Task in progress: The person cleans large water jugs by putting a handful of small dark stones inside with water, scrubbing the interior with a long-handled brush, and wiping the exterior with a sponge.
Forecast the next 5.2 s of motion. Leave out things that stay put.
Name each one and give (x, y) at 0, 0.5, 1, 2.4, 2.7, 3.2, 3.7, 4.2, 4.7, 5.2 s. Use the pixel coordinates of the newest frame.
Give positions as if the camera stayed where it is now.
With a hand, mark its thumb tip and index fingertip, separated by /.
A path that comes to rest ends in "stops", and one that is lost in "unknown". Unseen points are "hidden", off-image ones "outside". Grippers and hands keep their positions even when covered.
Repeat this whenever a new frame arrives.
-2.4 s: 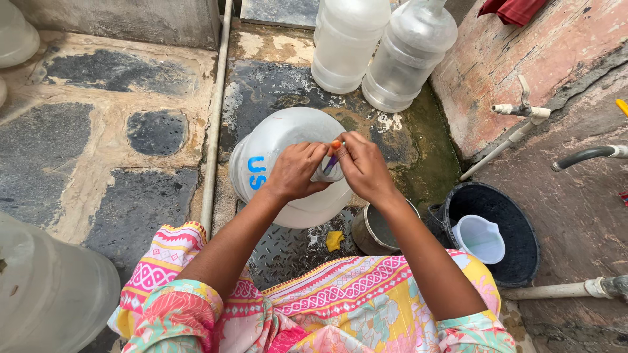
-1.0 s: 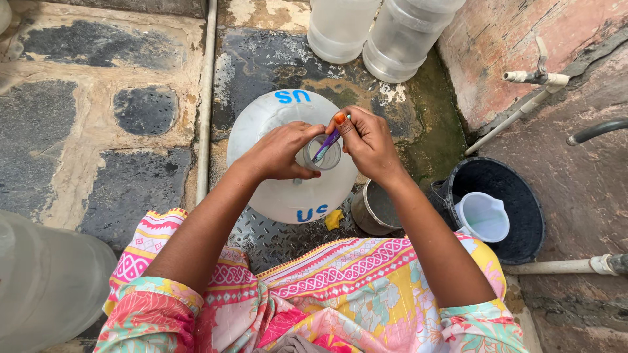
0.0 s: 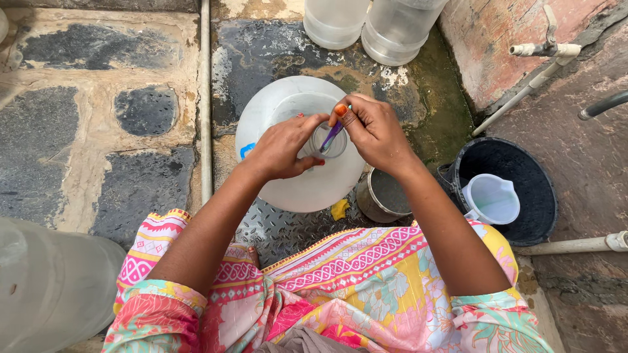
large clear water jug with blue US lettering: (300, 144) (302, 146) (295, 134) (298, 143) (297, 142) (296, 141) (297, 136) (287, 148) (285, 138) (289, 149)
purple and teal toothbrush: (332, 135) (322, 149) (328, 128) (355, 123) (317, 141) (316, 138) (313, 142) (308, 147) (313, 130) (313, 136)
left hand: (321, 163)/(327, 117) (315, 175)/(330, 134) (317, 160)/(313, 97) (313, 164)/(320, 117) (312, 165)/(321, 119) (315, 159)/(318, 119) (326, 148)/(315, 103) (309, 170)/(325, 122) (328, 152)/(310, 107) (315, 166)/(321, 120)
right hand: (337, 109)/(336, 120) (322, 126)/(326, 128) (339, 116)/(337, 116) (375, 96)/(370, 109) (320, 118)/(321, 120) (312, 115)/(317, 118) (303, 119)/(311, 120) (302, 131)/(304, 129) (315, 120)/(320, 116) (323, 123)/(317, 118)

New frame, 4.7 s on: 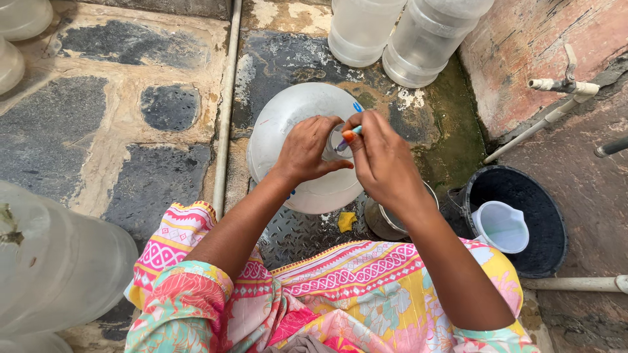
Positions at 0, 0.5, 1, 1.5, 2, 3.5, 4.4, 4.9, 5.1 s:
large clear water jug with blue US lettering: (310, 148) (313, 159) (313, 154) (309, 160) (310, 154) (308, 156) (308, 161) stops
purple and teal toothbrush: (345, 142) (344, 148) (355, 137) (353, 143) (363, 136) (369, 140) (360, 144) (364, 144) (358, 145)
left hand: (349, 165)/(338, 120) (336, 178)/(347, 134) (355, 174)/(348, 121) (339, 173)/(347, 128) (348, 158)/(333, 114) (341, 168)/(344, 122) (335, 173)/(346, 129) (350, 171)/(347, 131) (349, 171)/(347, 134)
right hand: (349, 133)/(353, 130) (356, 136)/(350, 131) (368, 120)/(363, 118) (364, 129)/(360, 129) (377, 121)/(373, 124) (384, 129)/(382, 130) (377, 130)/(372, 131) (381, 124)/(375, 130) (368, 127)/(365, 133)

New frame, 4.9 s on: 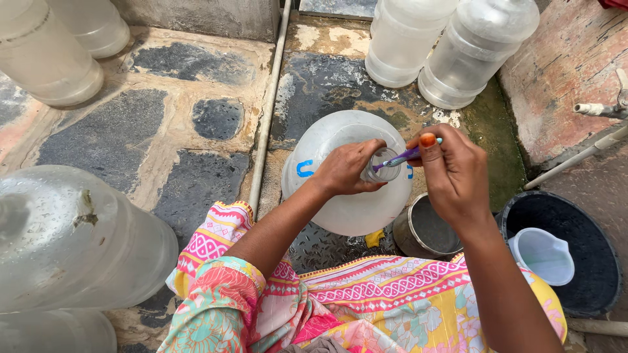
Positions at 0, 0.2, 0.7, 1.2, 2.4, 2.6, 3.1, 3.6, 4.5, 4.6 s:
purple and teal toothbrush: (403, 156) (397, 157) (407, 156) (425, 179) (402, 142) (433, 133) (429, 140) (419, 141) (392, 156) (392, 155)
left hand: (384, 184)/(383, 145) (383, 184)/(384, 148) (378, 180)/(379, 143) (378, 176)/(378, 139) (385, 164)/(368, 119) (387, 165)/(371, 122) (388, 175)/(380, 133) (392, 180)/(382, 136) (395, 179)/(384, 140) (397, 181)/(386, 142)
right hand: (422, 138)/(414, 144) (409, 140)/(404, 147) (424, 143)/(418, 149) (437, 153)/(427, 158) (421, 123)/(413, 129) (467, 117)/(450, 118) (461, 119)/(444, 127) (444, 116)/(431, 125) (403, 130)/(397, 141) (403, 129)/(395, 140)

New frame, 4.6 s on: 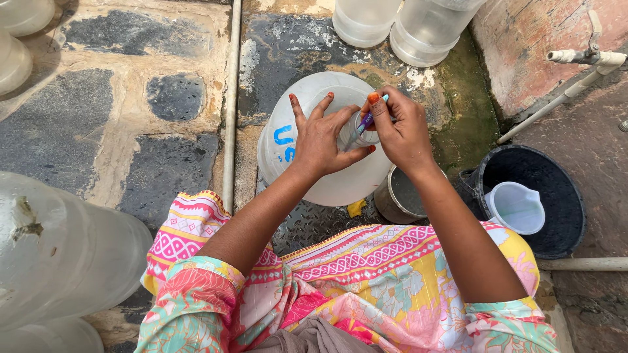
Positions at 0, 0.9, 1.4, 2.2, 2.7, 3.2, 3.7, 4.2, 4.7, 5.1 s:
purple and teal toothbrush: (363, 125) (362, 122) (389, 106) (365, 127) (361, 127) (349, 134) stops
left hand: (372, 152)/(358, 110) (364, 151)/(353, 111) (365, 150)/(354, 111) (307, 111)/(299, 80) (308, 100)/(305, 95) (290, 95)/(297, 92) (276, 96)/(283, 82) (271, 72)/(262, 31) (292, 91)/(296, 93) (270, 56)/(269, 59)
right hand: (372, 94)/(366, 108) (371, 94)/(363, 111) (407, 75)/(396, 90) (374, 96)/(369, 113) (368, 105)/(364, 117) (355, 117)/(354, 120) stops

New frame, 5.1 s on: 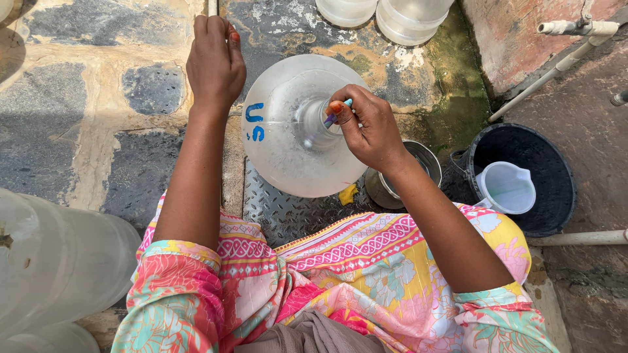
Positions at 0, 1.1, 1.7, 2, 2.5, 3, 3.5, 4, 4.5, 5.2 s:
purple and teal toothbrush: (329, 122) (331, 111) (335, 105) (372, 83) (368, 88) (360, 91) (367, 89) (362, 96) (351, 99) (384, 93)
left hand: (245, 42)/(244, 46) (319, 104)/(319, 69) (331, 138)/(337, 86) (327, 141)/(334, 84) (326, 139)/(326, 82) (334, 138)/(325, 85) (337, 141)/(330, 88) (331, 143)/(330, 92) (323, 147)/(340, 96) (327, 148)/(342, 100)
right hand: (333, 104)/(334, 108) (335, 89)/(335, 97) (342, 65)/(339, 79) (399, 46)/(387, 61) (392, 61)/(382, 75) (381, 61)/(374, 68) (393, 63)/(383, 75) (381, 64)/(373, 81) (368, 65)/(362, 76) (413, 59)/(403, 75)

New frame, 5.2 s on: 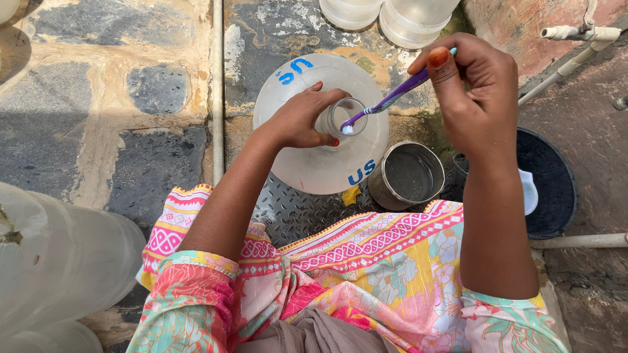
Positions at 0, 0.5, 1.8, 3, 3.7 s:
purple and teal toothbrush: (396, 92) (391, 91) (346, 115) (355, 106) (387, 90)
left hand: (334, 147)/(350, 99) (349, 165)/(350, 89) (311, 151)/(337, 95) (332, 146)/(336, 93) (335, 140)/(334, 95)
right hand: (427, 58)/(415, 74) (420, 48)/(409, 70) (351, 89)/(350, 95) (359, 72)/(355, 87) (409, 47)/(399, 71)

